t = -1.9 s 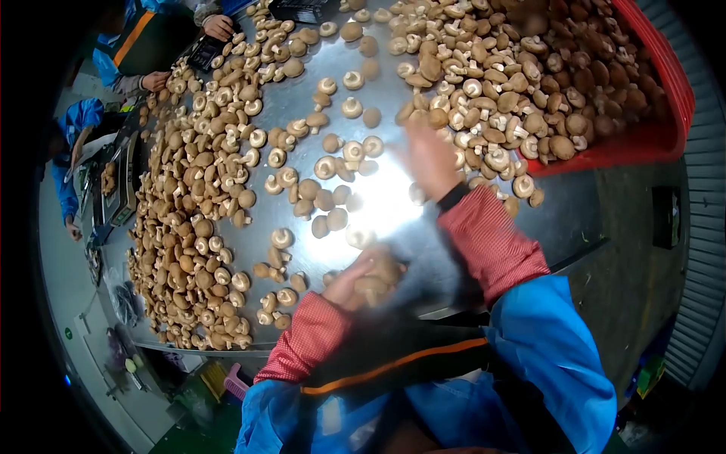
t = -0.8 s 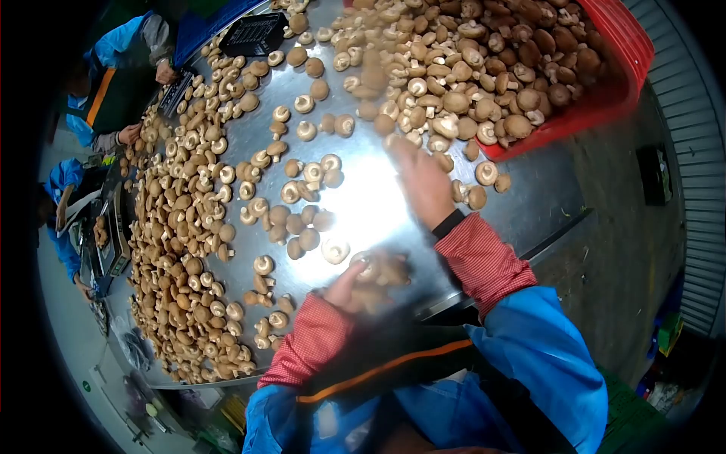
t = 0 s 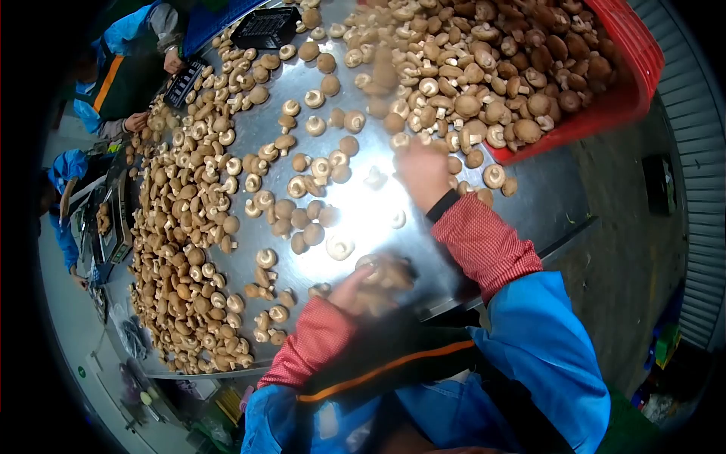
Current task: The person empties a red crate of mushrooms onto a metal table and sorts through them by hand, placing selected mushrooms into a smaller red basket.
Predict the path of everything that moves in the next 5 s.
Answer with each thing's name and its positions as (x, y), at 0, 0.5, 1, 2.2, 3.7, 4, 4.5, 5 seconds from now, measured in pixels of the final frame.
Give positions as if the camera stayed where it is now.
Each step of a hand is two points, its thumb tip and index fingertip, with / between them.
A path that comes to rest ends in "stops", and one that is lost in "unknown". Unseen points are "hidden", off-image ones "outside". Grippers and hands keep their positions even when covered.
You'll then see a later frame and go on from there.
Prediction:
handful of brown mushrooms: (383, 280) (366, 274) (347, 268) (313, 383) hidden hidden hidden hidden
small bunch of mushrooms: hidden (380, 71) (375, 148) (285, 339) hidden hidden hidden hidden
left hand: (372, 263)/(389, 258) (357, 258)/(376, 249) (331, 252)/(354, 241) (301, 371)/(319, 366) (235, 208)/(225, 196) (293, 203)/(285, 173) (237, 176)/(236, 152) (239, 176)/(234, 157)
right hand: (397, 173)/(406, 161) (377, 85)/(383, 59) (366, 129)/(355, 134) (295, 346)/(273, 332) (238, 150)/(240, 127) (298, 50)/(311, 31) (218, 124)/(222, 108) (306, 24)/(314, 7)

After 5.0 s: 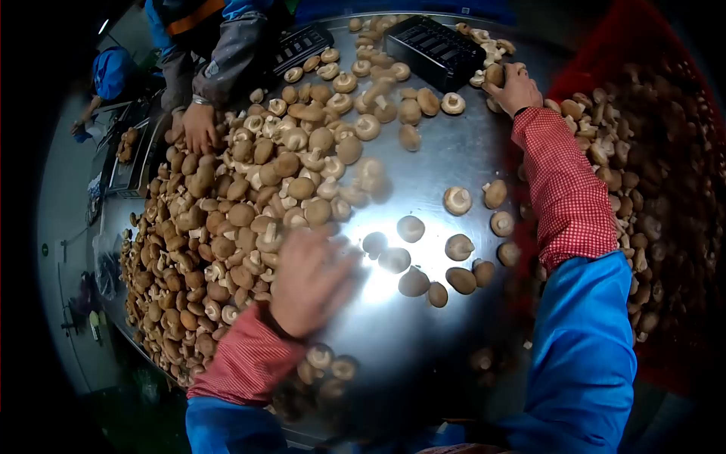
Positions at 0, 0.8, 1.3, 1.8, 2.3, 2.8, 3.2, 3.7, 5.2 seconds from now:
handful of brown mushrooms: hidden (387, 331) (414, 380) (425, 385) (423, 392) (421, 403) (427, 412) (427, 414) (453, 436)
brown mushroom: (495, 76) (401, 301) hidden hidden hidden hidden hidden hidden hidden
left hand: (344, 275)/(351, 250) (390, 338)/(397, 298) (401, 366)/(425, 358) (414, 367)/(438, 360) (414, 373)/(439, 362) (408, 384)/(434, 372) (416, 388)/(443, 380) (419, 390)/(444, 388) (449, 425)/(468, 413)
right hand: (491, 84)/(507, 67) (429, 305)/(409, 257) (571, 187)/(590, 168) (555, 219)/(566, 197) (503, 216)/(514, 195) (416, 282)/(429, 242) (551, 264)/(562, 246) (489, 362)/(502, 341) (551, 288)/(555, 288)

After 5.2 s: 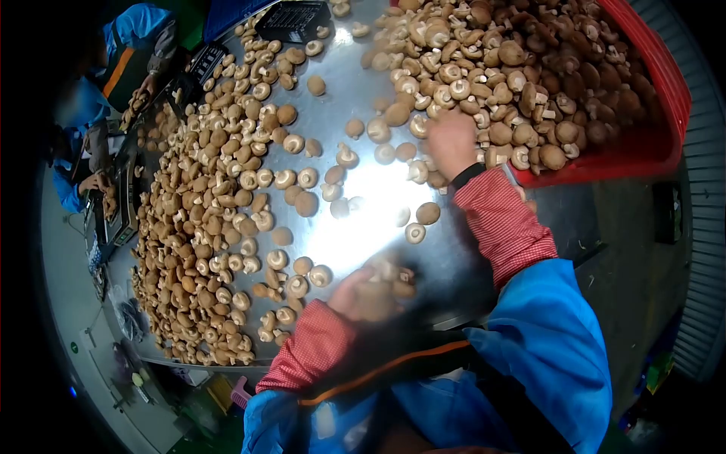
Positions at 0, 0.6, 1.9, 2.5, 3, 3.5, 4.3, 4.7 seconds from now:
handful of brown mushrooms: (387, 285) (396, 292) (394, 300) (320, 369) hidden hidden hidden hidden
small bunch of mushrooms: hidden hidden (445, 166) (363, 310) (309, 382) hidden hidden hidden
left hand: (370, 267)/(396, 261) (381, 274)/(402, 266) (380, 280)/(403, 274) (311, 358)/(332, 342) (321, 390)/(320, 388) (383, 323)/(382, 293) (315, 190)/(307, 169) (233, 183)/(213, 166)
right hand: (433, 133)/(438, 132) (434, 147)/(431, 139) (442, 188)/(438, 182) (358, 318)/(338, 299) (309, 384)/(299, 372) (507, 221)/(531, 197) (308, 172)/(320, 124) (367, 111)/(377, 91)

